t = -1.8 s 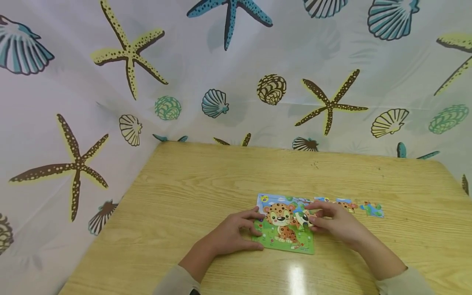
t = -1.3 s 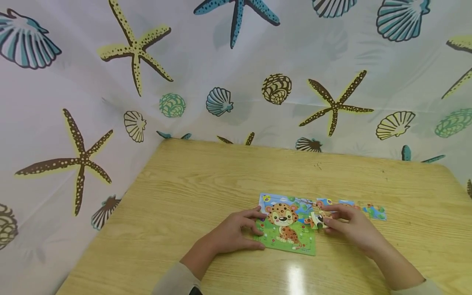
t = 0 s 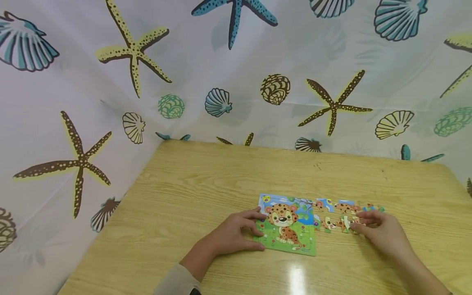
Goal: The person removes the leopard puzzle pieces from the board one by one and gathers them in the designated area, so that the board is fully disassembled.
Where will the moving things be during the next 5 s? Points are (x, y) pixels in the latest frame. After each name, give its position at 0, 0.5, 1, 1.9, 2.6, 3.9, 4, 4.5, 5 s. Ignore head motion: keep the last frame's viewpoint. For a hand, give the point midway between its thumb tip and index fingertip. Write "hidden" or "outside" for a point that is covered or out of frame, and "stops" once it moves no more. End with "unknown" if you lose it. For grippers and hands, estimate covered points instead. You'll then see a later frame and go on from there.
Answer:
blue and green edge puzzle piece: (305, 220) (305, 220) (305, 220) (305, 220) (304, 221) (305, 222) (307, 221) (321, 221) (336, 225)
right hand: (327, 212) (331, 210) (318, 207) (288, 211) (287, 214) (290, 210) (291, 209) (304, 210) (317, 214)

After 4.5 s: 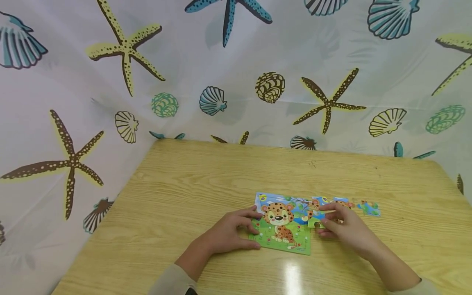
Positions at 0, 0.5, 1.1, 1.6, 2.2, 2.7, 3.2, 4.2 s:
blue and green edge puzzle piece: (316, 219) (331, 222) (352, 227) (370, 225) (376, 224) (377, 223) (374, 222) (374, 225)
right hand: (299, 208) (312, 211) (331, 215) (347, 214) (351, 212) (352, 212) (346, 212) (295, 215)

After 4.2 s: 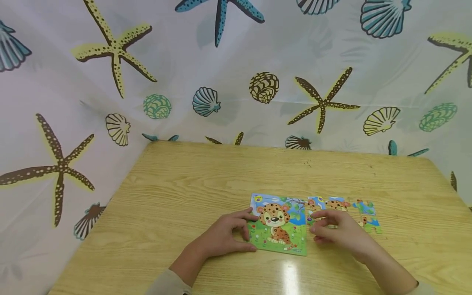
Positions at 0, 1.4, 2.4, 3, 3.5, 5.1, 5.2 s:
green grass corner puzzle piece: (259, 238) (259, 238) (262, 233) (280, 238) (302, 244) hidden hidden
right hand: (290, 215) (243, 220) (251, 217) (266, 224) (285, 231) (274, 226) (270, 224)

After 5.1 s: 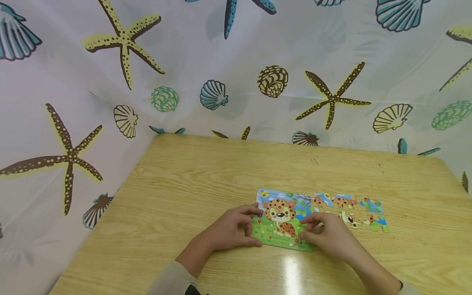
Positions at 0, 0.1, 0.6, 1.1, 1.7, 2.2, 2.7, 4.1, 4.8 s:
leopard body puzzle piece: (282, 232) (282, 232) (282, 232) (282, 231) (280, 232) (301, 230) (326, 237) (353, 238) (355, 238)
right hand: (280, 222) (276, 220) (267, 222) (268, 223) (269, 218) (285, 218) (306, 223) (330, 226) (296, 214)

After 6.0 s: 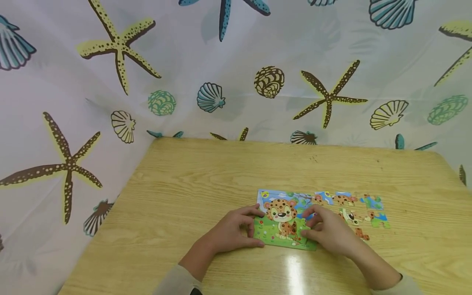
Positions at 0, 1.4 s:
green corner puzzle piece with leopard tail: (301, 232) (370, 235)
right hand: (282, 218) (343, 223)

